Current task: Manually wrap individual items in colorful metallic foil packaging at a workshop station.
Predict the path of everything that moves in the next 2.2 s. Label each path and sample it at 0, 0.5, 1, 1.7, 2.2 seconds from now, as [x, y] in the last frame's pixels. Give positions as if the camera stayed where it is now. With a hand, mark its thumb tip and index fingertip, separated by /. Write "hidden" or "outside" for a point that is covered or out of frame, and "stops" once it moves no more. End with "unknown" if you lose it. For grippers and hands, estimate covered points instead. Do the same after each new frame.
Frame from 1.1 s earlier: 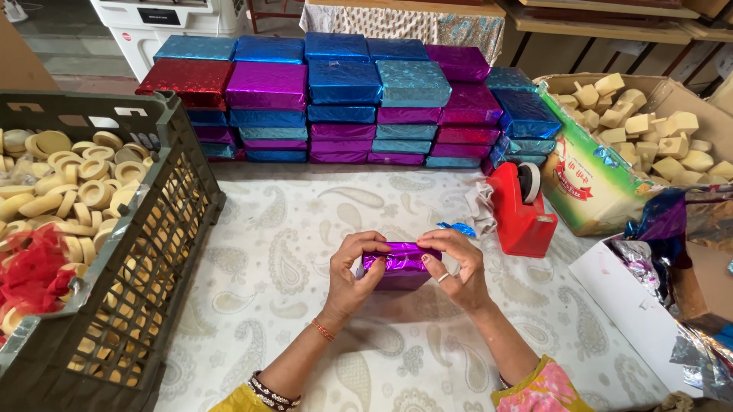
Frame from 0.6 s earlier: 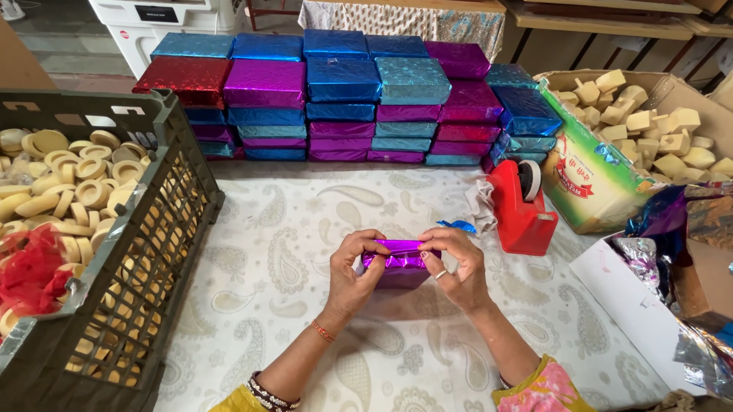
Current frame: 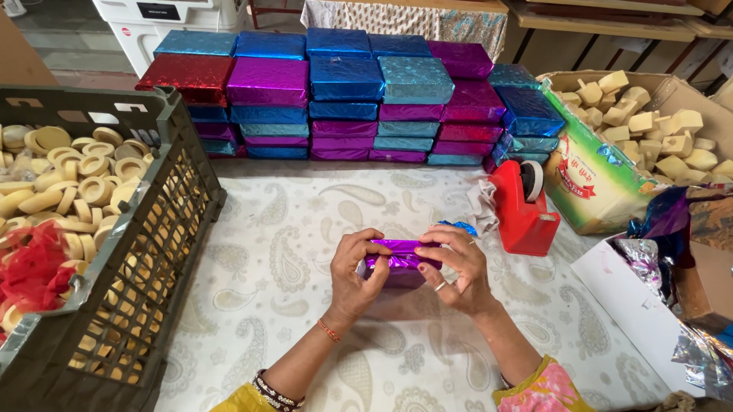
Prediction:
right hand: [420, 263]/[419, 251] [417, 259]/[417, 247] [417, 254]/[418, 241] [439, 256]/[471, 222] [443, 250]/[446, 243]

